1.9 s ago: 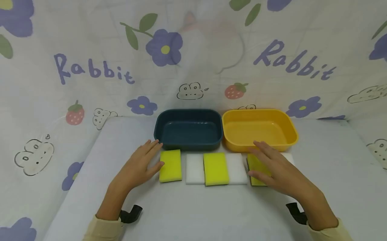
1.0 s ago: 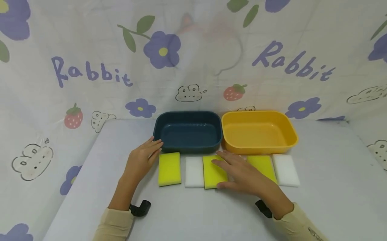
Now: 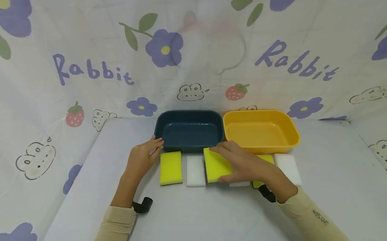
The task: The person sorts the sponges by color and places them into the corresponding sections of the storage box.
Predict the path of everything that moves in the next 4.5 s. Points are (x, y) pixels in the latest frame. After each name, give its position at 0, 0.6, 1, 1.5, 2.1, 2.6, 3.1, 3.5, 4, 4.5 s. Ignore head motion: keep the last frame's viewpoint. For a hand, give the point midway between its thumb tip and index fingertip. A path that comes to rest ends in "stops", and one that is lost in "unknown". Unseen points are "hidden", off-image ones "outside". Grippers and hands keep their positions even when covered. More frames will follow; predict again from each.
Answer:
yellow scouring sponge: (218, 165) (201, 136) (194, 131) (190, 131) (182, 136) (180, 136) (176, 135) (171, 135) stops
right hand: (215, 161) (201, 137) (194, 132) (191, 131) (184, 137) (184, 139) (180, 137) (176, 137) (175, 135) (175, 138)

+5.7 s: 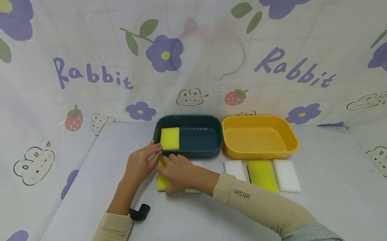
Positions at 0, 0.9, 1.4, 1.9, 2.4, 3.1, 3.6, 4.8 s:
yellow scouring sponge: (167, 174) (167, 177) (170, 172) (175, 152) (188, 133) (198, 135) (197, 139) (187, 141)
right hand: (166, 172) (169, 178) (172, 174) (177, 154) (188, 135) (198, 133) (198, 137) (188, 140)

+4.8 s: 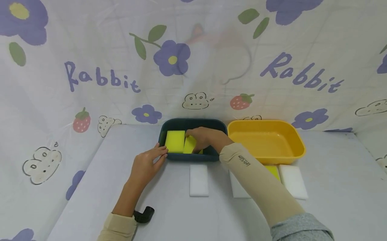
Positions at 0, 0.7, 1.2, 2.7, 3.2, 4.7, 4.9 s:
darker yellow scouring sponge: (273, 173) (273, 173) (273, 173) (273, 173) (268, 183) stops
right hand: (193, 143) (193, 141) (197, 143) (247, 179) (256, 182) stops

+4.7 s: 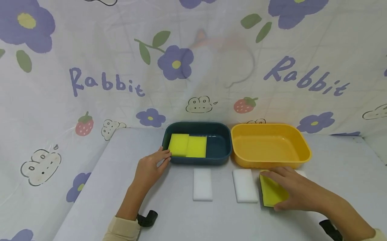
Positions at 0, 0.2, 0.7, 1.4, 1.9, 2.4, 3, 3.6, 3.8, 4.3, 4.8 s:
darker yellow scouring sponge: (275, 189) (272, 190) (261, 183) (246, 163) (236, 146) (224, 138) (216, 140) (215, 144) (215, 146) stops
right hand: (262, 185) (260, 186) (250, 181) (236, 162) (228, 146) (218, 137) (211, 140) (212, 144) stops

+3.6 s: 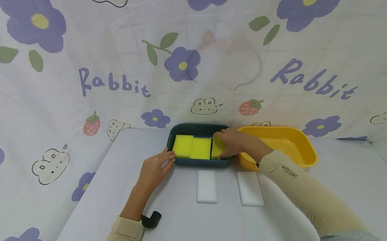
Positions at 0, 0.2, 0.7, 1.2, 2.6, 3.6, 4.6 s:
left hand: (180, 154) (180, 154) (180, 154) (180, 154) (181, 154) (180, 154) (212, 186)
right hand: (217, 145) (218, 146) (217, 147) (216, 146) (294, 161) stops

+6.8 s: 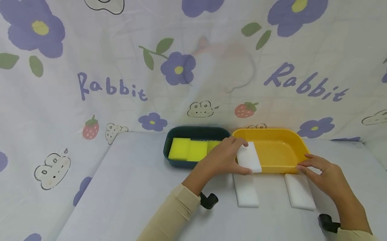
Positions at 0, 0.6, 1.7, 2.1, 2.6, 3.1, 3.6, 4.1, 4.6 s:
white sponge: (249, 157) (254, 149) (250, 152) (251, 154) (248, 153) stops
left hand: (248, 155) (253, 148) (249, 151) (251, 156) (249, 154) (251, 156) (283, 166) (299, 194) (299, 195)

